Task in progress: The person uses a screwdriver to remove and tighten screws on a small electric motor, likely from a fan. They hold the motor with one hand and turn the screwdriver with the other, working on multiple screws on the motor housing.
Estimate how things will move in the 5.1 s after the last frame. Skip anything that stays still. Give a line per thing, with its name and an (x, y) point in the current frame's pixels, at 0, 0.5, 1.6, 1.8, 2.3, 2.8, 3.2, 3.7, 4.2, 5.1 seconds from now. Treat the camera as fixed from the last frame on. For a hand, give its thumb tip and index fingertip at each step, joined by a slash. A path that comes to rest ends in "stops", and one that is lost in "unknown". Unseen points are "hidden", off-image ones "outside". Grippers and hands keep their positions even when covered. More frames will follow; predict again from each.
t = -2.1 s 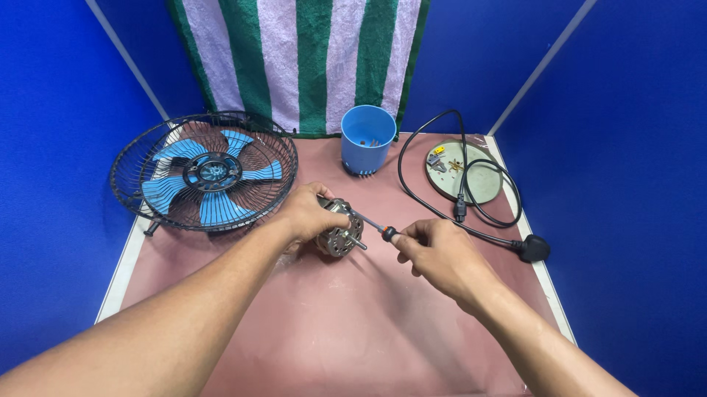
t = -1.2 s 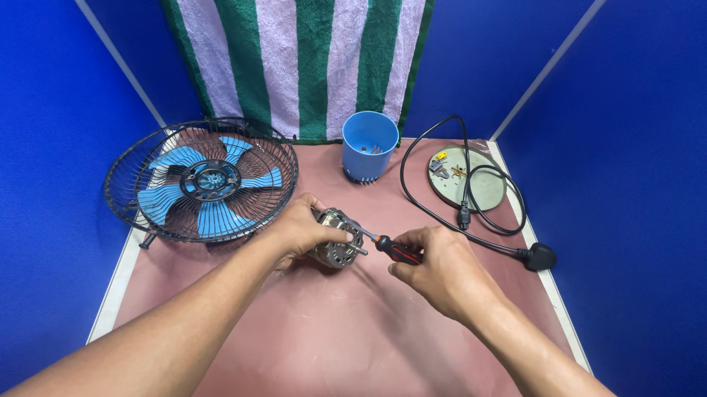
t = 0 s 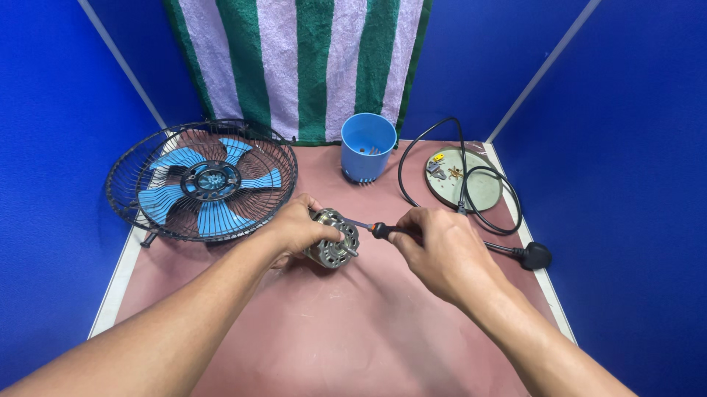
right hand: (396, 235)/(402, 231) (397, 229)/(407, 239) (394, 243)/(408, 231) (398, 232)/(409, 230) (394, 230)/(407, 227) (392, 238)/(410, 219) (391, 229)/(404, 225) (381, 237)/(404, 223) (393, 242)/(407, 237) (388, 239)/(401, 259)

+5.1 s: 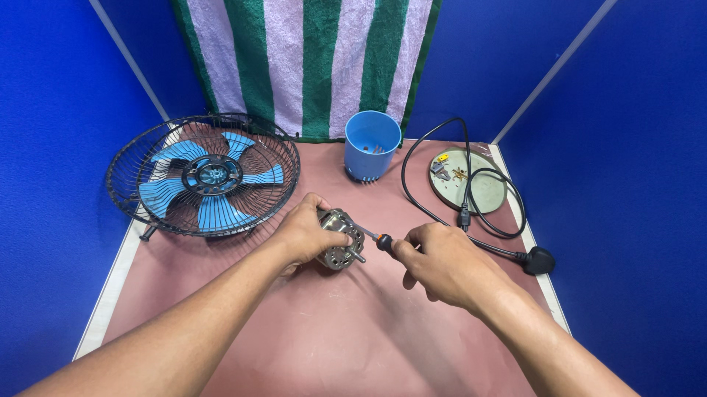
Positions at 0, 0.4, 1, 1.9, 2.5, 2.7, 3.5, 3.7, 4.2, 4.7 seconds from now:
screwdriver with red and black handle: (386, 243) (385, 242) (385, 243) (387, 243) (403, 258) (401, 252) (400, 231) stops
right hand: (393, 243)/(405, 263) (391, 243)/(403, 260) (391, 243)/(403, 261) (401, 256)/(416, 251) (416, 287)/(433, 276) (413, 280)/(428, 268) (419, 233)/(424, 238) (421, 235)/(433, 230) (427, 224)/(435, 241) (418, 233)/(426, 219)

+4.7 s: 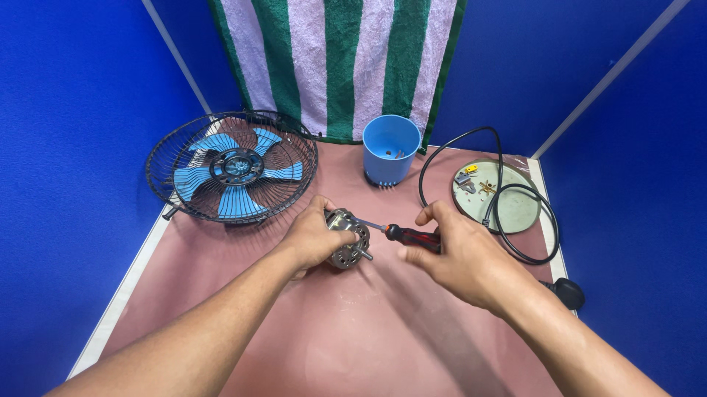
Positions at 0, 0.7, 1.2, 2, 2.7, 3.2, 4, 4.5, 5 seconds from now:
right hand: (407, 239)/(423, 227) (400, 248)/(422, 242) (400, 259)/(413, 240) (406, 244)/(421, 229) (410, 234)/(427, 251) (407, 237)/(425, 255) (398, 252)/(418, 246) (397, 246)/(412, 274) (399, 265)/(417, 258)

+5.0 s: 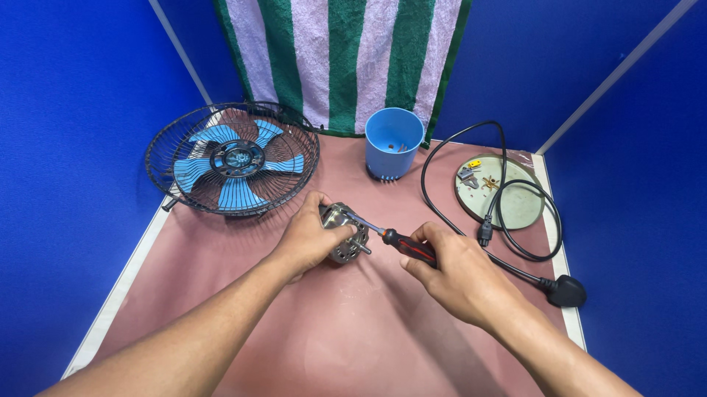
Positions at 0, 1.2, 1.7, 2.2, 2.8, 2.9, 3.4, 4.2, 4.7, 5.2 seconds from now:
right hand: (401, 260)/(419, 253) (412, 246)/(412, 255) (403, 244)/(418, 255) (404, 259)/(415, 253) (409, 249)/(414, 263) (412, 250)/(417, 261) (407, 259)/(415, 267) (417, 253)/(414, 266) (399, 253)/(411, 260) (402, 259)/(408, 260)

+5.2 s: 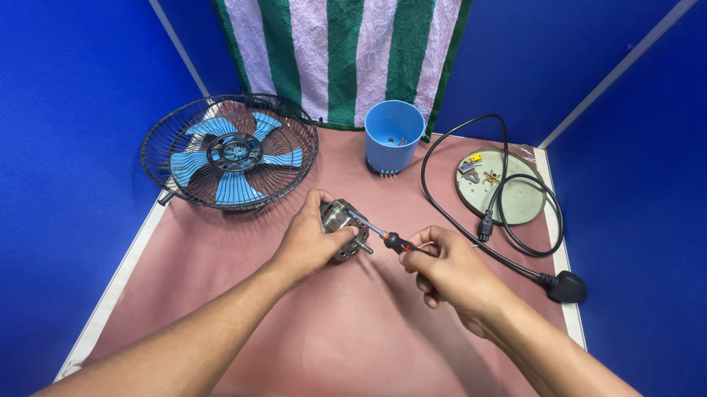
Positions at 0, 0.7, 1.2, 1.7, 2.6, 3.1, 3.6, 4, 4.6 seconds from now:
small metal fan motor: (344, 229) (345, 233) (345, 233) (347, 241) (340, 250) (341, 250) (346, 253) stops
screwdriver with red and black handle: (393, 240) (394, 250) (414, 257) (420, 269) (470, 255) (459, 242) (399, 243) (392, 241) (399, 236)
long silver screw: (465, 249) (465, 249) (465, 249) (465, 249) (465, 249) (442, 249) (374, 253) hidden hidden
left hand: (355, 233)/(332, 203) (355, 236)/(335, 204) (355, 243)/(332, 194) (354, 250)/(337, 224) (341, 285)/(334, 230) (346, 270)/(335, 227) (357, 259)/(356, 224) (357, 248)/(360, 243) (358, 244)/(362, 239)
right hand: (401, 254)/(407, 256) (398, 251)/(407, 268) (422, 261)/(413, 274) (428, 277)/(422, 284) (459, 266)/(467, 255) (442, 254)/(450, 250) (372, 258)/(370, 259) (367, 249)/(368, 264) (370, 246)/(370, 255)

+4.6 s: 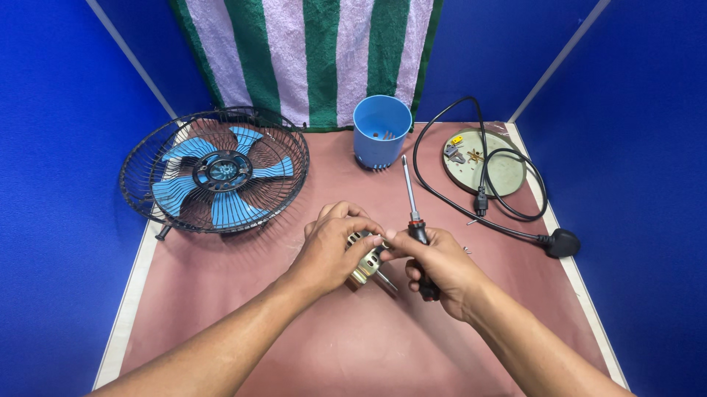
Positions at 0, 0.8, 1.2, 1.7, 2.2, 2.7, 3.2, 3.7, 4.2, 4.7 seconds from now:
screwdriver with red and black handle: (416, 227) (414, 227) (417, 231) (402, 227) stops
left hand: (378, 242)/(380, 237) (374, 236)/(371, 240) (361, 222)/(362, 221) (365, 227)/(367, 226) (363, 223)/(364, 222) (353, 221)/(356, 210) (357, 219)/(361, 211) (358, 221)/(359, 220) (359, 219)/(357, 222) (356, 217)/(360, 214)

